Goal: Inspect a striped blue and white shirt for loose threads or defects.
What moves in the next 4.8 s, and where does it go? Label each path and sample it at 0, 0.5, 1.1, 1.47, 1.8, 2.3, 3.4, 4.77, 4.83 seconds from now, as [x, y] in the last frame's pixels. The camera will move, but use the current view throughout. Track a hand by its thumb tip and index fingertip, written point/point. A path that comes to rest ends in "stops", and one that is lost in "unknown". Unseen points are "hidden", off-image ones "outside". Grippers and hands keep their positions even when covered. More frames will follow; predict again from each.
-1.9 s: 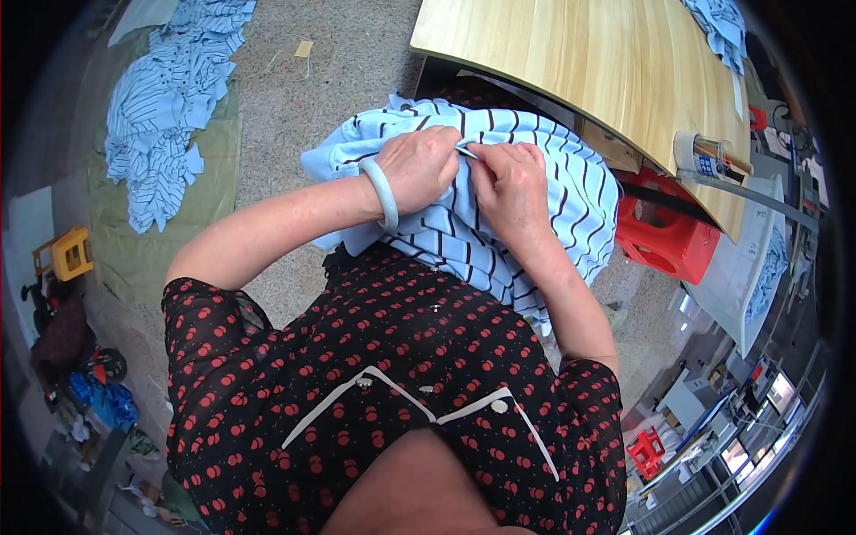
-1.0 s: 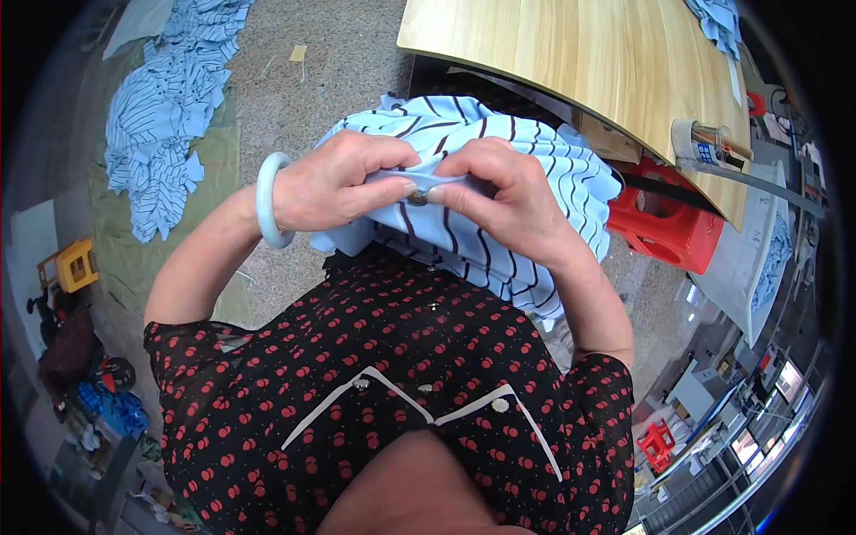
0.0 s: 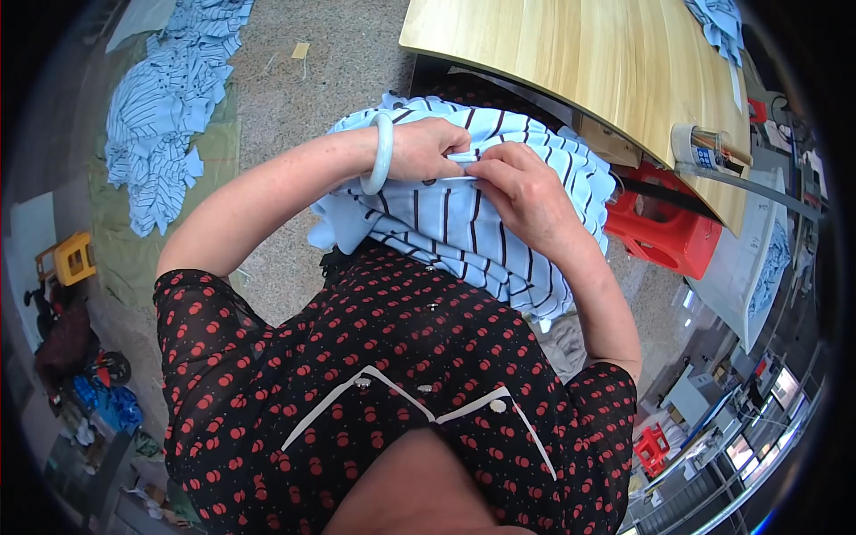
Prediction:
light blue striped button shirt: [468, 214] [468, 214] [462, 205] [462, 202] [457, 200] [468, 205] [466, 207] [305, 121] [289, 97]
left hand: [455, 177]/[445, 165] [467, 175]/[457, 170] [472, 157]/[462, 158] [484, 164]/[476, 169] [478, 168]/[465, 169] [466, 173]/[458, 162] [453, 162]/[450, 157] [71, 103]/[96, 73] unknown
right hand: [487, 184]/[484, 174] [490, 185]/[483, 173] [496, 177]/[486, 162] [500, 174]/[490, 163] [499, 178]/[482, 161] [492, 173]/[480, 163] [487, 169]/[474, 154] [551, 100]/[546, 88] [540, 105]/[539, 91]

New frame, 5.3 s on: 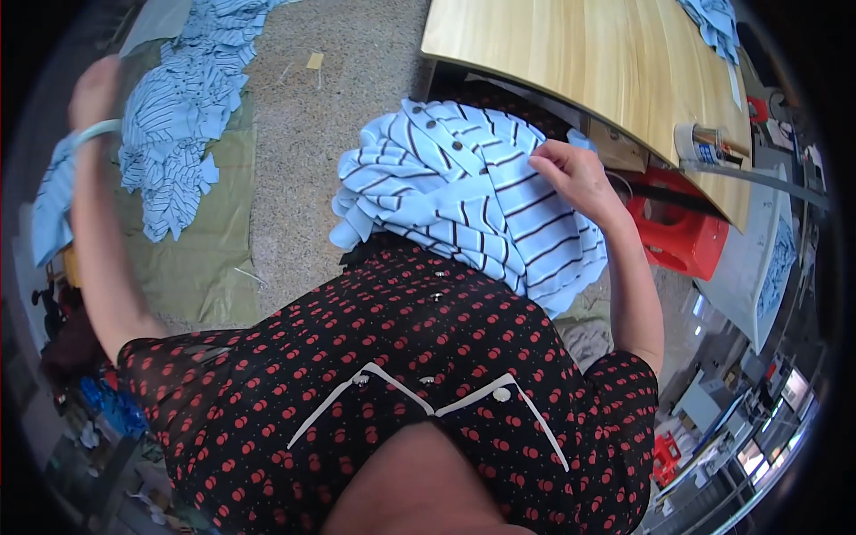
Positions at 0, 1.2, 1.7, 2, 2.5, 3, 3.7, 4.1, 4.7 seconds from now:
light blue striped button shirt: [475, 201] [521, 208] [494, 198] [484, 199] [482, 203] [480, 200] [478, 192] stops
left hand: [104, 75]/[101, 77] [489, 220]/[483, 211] [406, 215]/[410, 206] [399, 195]/[404, 186] [406, 140]/[394, 150] [398, 109]/[407, 119] [294, 161]/[283, 167] [379, 161]/[413, 187] [391, 147]/[395, 147]
right hand: [536, 161]/[541, 161] [647, 218]/[645, 223] [571, 141]/[577, 138] [476, 112]/[486, 108] [457, 179]/[438, 173] [481, 161]/[468, 151] [448, 172]/[430, 167] [439, 161]/[425, 155] [434, 207]/[431, 189]

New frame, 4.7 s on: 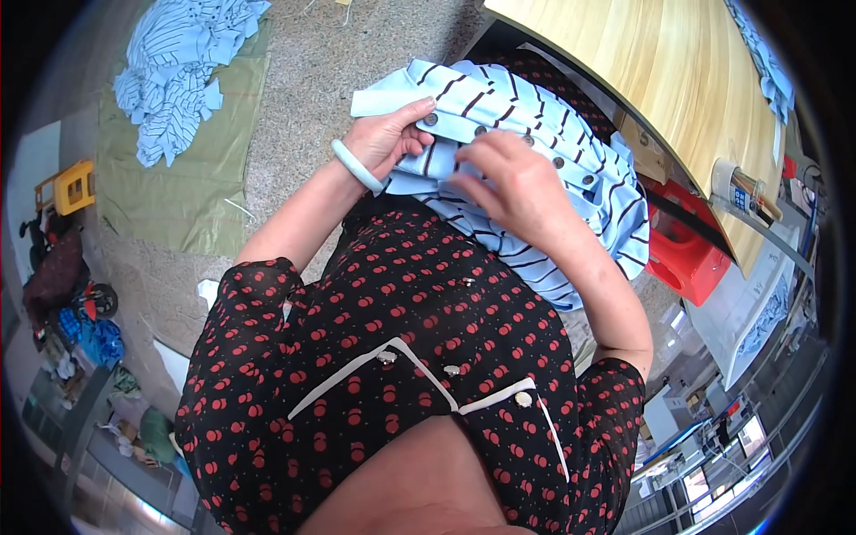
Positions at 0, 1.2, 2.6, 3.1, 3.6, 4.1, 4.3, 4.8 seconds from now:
left hand: [431, 101]/[434, 102] [430, 116]/[432, 123] [425, 132]/[422, 135] [422, 133]/[420, 133] [350, 106]/[354, 105] [466, 147]/[457, 131] [464, 140]/[458, 128] [470, 129]/[466, 124]
right hand: [466, 178]/[468, 159] [451, 137]/[442, 124] [444, 134]/[443, 122] [448, 134]/[445, 127] [480, 169]/[486, 153] [474, 176]/[486, 166] [476, 168]/[485, 161] [480, 160]/[479, 146]

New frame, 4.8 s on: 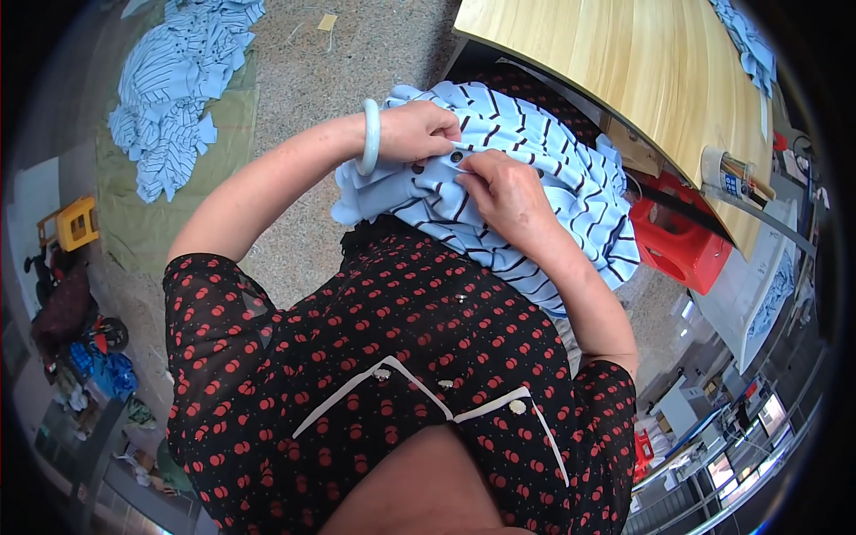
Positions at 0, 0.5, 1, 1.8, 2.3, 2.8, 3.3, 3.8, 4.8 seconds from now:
left hand: [453, 151]/[450, 147] [454, 153]/[446, 146] [459, 154]/[450, 158] [452, 169]/[448, 152] [444, 158]/[443, 150] [441, 173]/[437, 165] [495, 168]/[486, 153] [504, 155]/[497, 143] [502, 167]/[492, 158]
right hand: [465, 181]/[464, 167] [464, 186]/[461, 175] [468, 177]/[468, 165] [473, 170]/[467, 155] [469, 172]/[464, 160] [469, 182]/[477, 171] [500, 195]/[505, 184] [512, 183]/[509, 171] [518, 176]/[516, 160]

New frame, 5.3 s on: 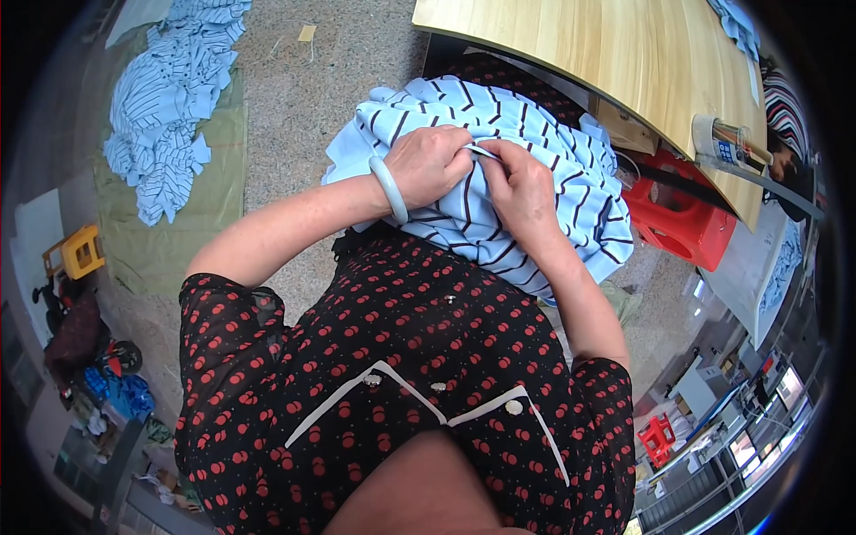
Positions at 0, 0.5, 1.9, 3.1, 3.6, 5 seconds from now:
left hand: [463, 152]/[460, 150] [455, 157]/[457, 150] [445, 166]/[445, 159] [502, 152]/[489, 147] [502, 152]/[483, 158] [478, 155]/[473, 147]
right hand: [488, 161]/[487, 146] [480, 165]/[476, 155] [464, 175]/[466, 169] [518, 177]/[514, 168] [515, 174]/[515, 163] [502, 165]/[502, 160]

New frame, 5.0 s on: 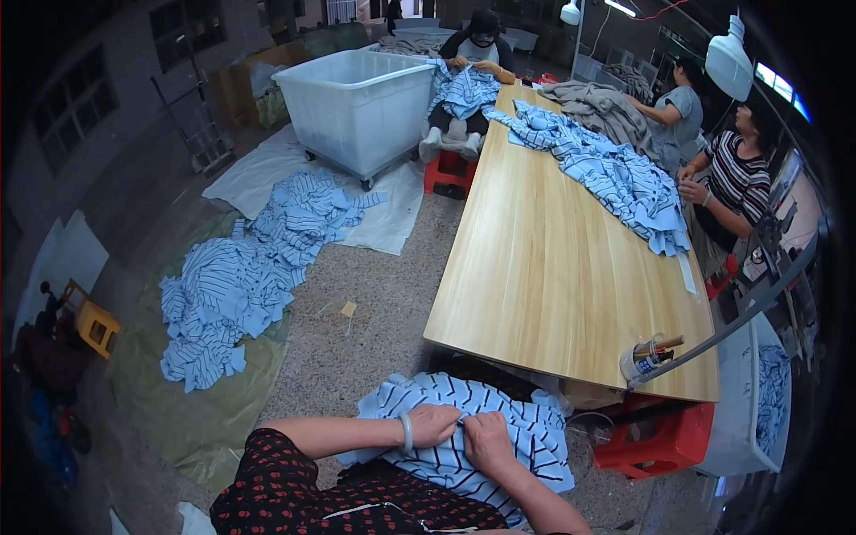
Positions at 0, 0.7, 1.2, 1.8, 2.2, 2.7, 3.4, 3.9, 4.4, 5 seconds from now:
left hand: [453, 428]/[450, 423] [430, 412]/[427, 412] [454, 424]/[448, 423] [471, 419]/[462, 422] [472, 417]/[464, 419] [478, 420]/[466, 425] [478, 439]/[471, 429] [467, 425]/[466, 421] [461, 424]/[462, 421] [454, 437]/[453, 433]
right hand: [468, 433]/[468, 429] [470, 429]/[466, 422] [468, 438]/[470, 433] [482, 429]/[477, 422] [478, 429]/[478, 425] [486, 432]/[482, 425] [489, 429]/[482, 421] [485, 427]/[477, 417] [481, 431]/[477, 421] [476, 427]/[476, 428]

